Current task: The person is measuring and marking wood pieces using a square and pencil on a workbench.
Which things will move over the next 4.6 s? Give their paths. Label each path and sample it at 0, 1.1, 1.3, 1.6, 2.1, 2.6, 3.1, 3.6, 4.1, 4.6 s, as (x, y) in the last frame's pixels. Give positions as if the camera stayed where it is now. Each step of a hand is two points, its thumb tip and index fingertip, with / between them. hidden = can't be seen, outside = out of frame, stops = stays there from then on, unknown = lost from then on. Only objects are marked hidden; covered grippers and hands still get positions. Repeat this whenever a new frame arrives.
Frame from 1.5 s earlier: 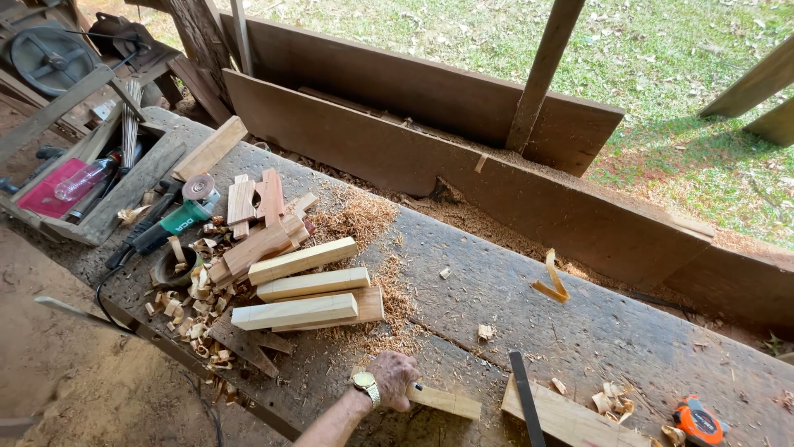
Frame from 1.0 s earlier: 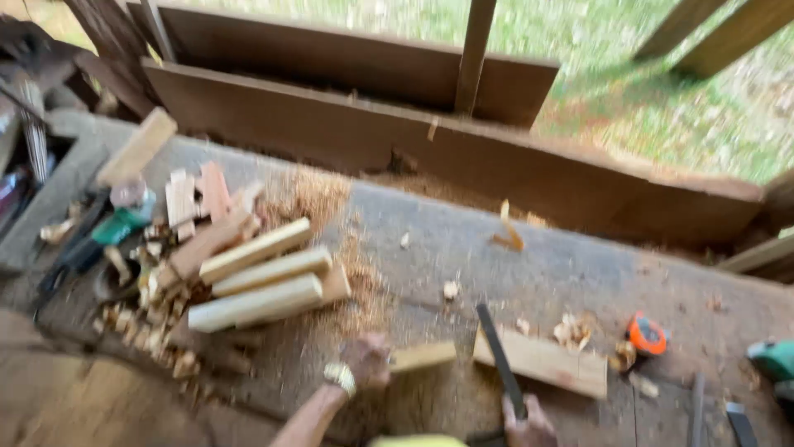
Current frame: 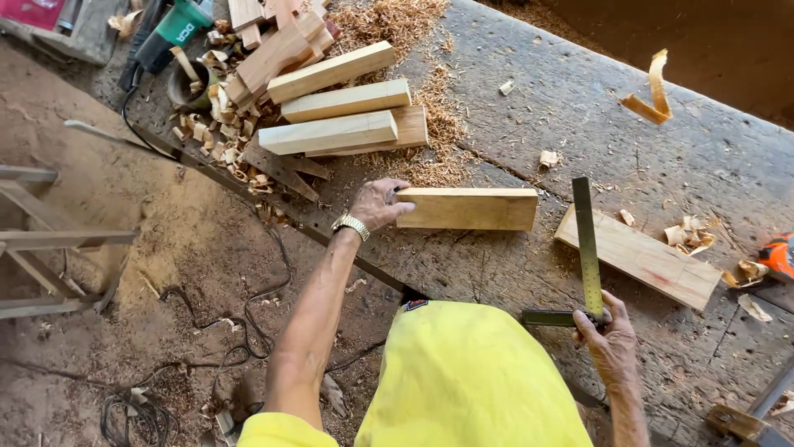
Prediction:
pale wooden block: (466, 207) (472, 234) (470, 234) (473, 233) (495, 264) (492, 211) (484, 223) (484, 223) (489, 220) (503, 225)
try square with black handle: (589, 263) (599, 269) (599, 269) (601, 267) (603, 274) (601, 281) (607, 264) (513, 213) (512, 194) (539, 193)
silver and black pen: hidden hidden hidden hidden (443, 246) hidden hidden hidden hidden (543, 269)
left hand: (413, 207)/(410, 185) (415, 252)/(419, 210) (416, 249)/(418, 209) (419, 249)/(411, 227) (472, 274)/(470, 245) (482, 188)/(464, 182) (466, 237)/(452, 225) (515, 275)/(507, 266) (488, 252)/(509, 237) (495, 251)/(534, 235)
right hand: (578, 319)/(596, 290) (581, 321)/(599, 301) (584, 321)/(599, 301) (591, 324)/(599, 309) (584, 320)/(594, 316) (580, 327)/(588, 322) (595, 320)/(636, 293) (519, 277)/(519, 261) (620, 265)/(610, 264) (530, 249)/(527, 248)

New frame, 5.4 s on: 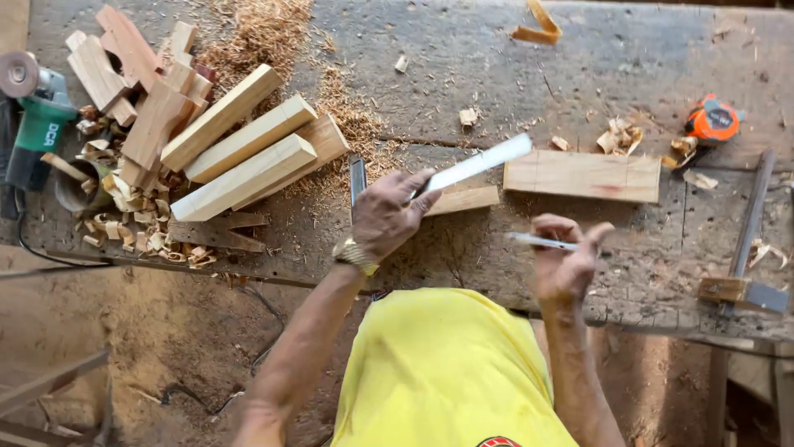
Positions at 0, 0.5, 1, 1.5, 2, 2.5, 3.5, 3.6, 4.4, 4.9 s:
try square with black handle: (440, 179) (431, 204) stops
silver and black pen: (543, 242) (511, 246) (510, 238) (511, 235) (513, 232) (515, 229) (514, 227) (512, 228) stops
left hand: (434, 193)/(432, 171) (443, 209)/(438, 196) stops
right hand: (613, 232)/(546, 227) (491, 231)/(491, 226) (491, 222)/(498, 224) (494, 219)/(496, 220) (493, 218)/(498, 220) (495, 217)/(499, 217) (490, 215)/(496, 214) (489, 216)/(495, 215) (484, 216)/(490, 213) (484, 216)/(489, 214)

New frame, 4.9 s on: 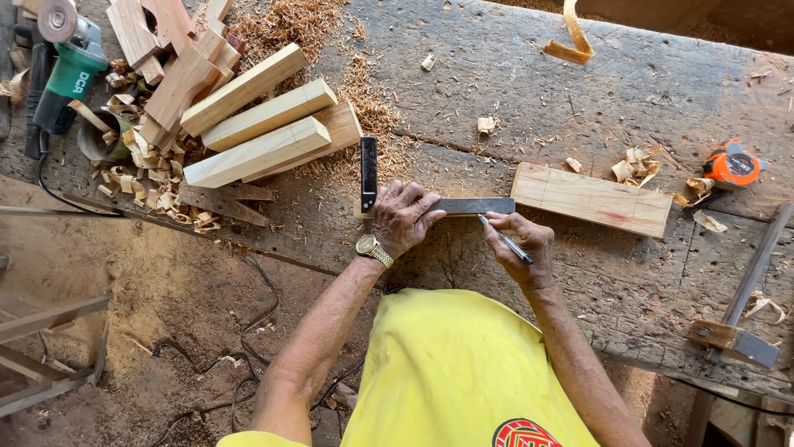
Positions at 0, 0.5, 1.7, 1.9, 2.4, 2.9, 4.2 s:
try square with black handle: (435, 206) (435, 206) (475, 166) (476, 165) (476, 162) (477, 162) (471, 159)
left hand: (444, 210)/(436, 200) (443, 210)/(436, 200) (447, 233)/(477, 212) (446, 232)/(477, 211) (443, 232)/(478, 208) (444, 231)/(478, 208) (436, 230)/(471, 209)
right hand: (483, 224)/(489, 222) (483, 225)/(489, 225) (475, 224)/(469, 225) (476, 221)/(470, 224) (476, 218)/(470, 223) (476, 219)/(470, 224) (495, 207)/(487, 198)

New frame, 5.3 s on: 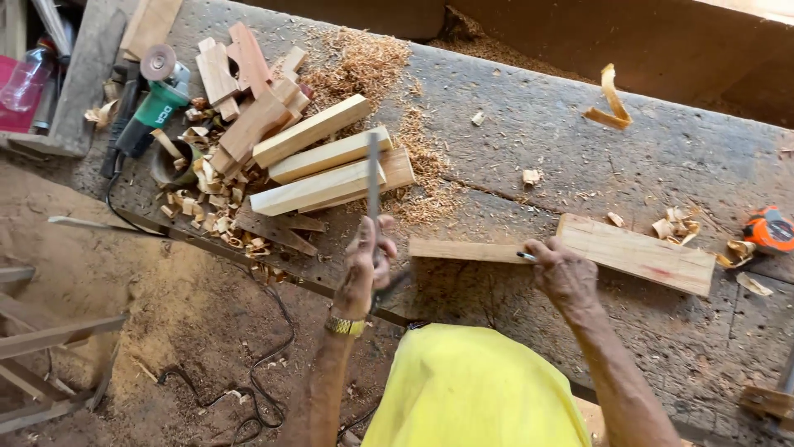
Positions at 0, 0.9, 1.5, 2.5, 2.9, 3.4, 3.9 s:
pale wooden block: (481, 251) (504, 251) (504, 250) (503, 252) (503, 251) (503, 250) (489, 244)
try square with black handle: (373, 211) (462, 212) (430, 242) (429, 244) (429, 244) (429, 243) (435, 181)
silver and black pen: (528, 257) (517, 275) (506, 291) (484, 281) (477, 276) (477, 274) (495, 275)
left hand: (366, 225)/(391, 221) (455, 228)/(452, 229) (439, 245)/(437, 235) (439, 249)/(439, 236) (439, 249)/(439, 237) (440, 248)/(440, 236) (425, 199)/(431, 196)
right hand: (536, 265)/(530, 247) (472, 290)/(476, 268) (495, 275)/(490, 263) (465, 266)/(473, 265) (458, 261)/(465, 261) (458, 260)/(466, 261) (486, 257)/(478, 263)

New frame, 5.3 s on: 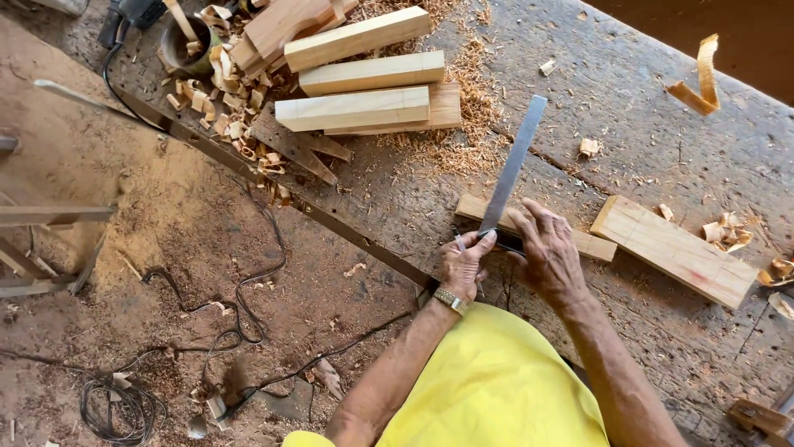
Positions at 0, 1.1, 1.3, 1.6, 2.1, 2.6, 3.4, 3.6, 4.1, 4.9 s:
pale wooden block: (536, 227) (536, 226) (536, 225) (540, 226) (543, 226) (544, 225) (435, 177) (409, 149) (410, 137) (414, 169)
try square with black handle: (507, 178) (502, 169) (502, 166) (507, 165) (509, 163) (512, 167) (713, 371) (718, 355) (733, 336) (733, 336)
silver and black pen: (460, 245) (436, 235) (443, 227) (459, 231) (466, 227) (425, 212) (436, 179) (405, 148) (400, 143) (397, 163)
wooden block with red stain: (674, 251) (674, 251) (674, 251) (674, 251) (674, 251) (674, 251) (674, 251) (674, 251) (674, 251) (615, 267)
left hand: (491, 233)/(488, 235) (455, 220)/(466, 226) (441, 208)/(462, 210) (473, 209)/(474, 216) (481, 204)/(482, 214) (446, 202)/(445, 216) (448, 164)/(444, 164) (395, 144)/(408, 141) (409, 136)/(404, 126) (398, 165)/(400, 161)
right hand: (508, 251)/(509, 215) (504, 245)/(489, 218) (504, 244)/(490, 218) (504, 245)/(490, 219) (508, 246)/(491, 218) (507, 237)/(497, 222) (651, 360)/(669, 362) (637, 354)/(658, 348) (702, 304)/(764, 292) (638, 287)/(662, 259)

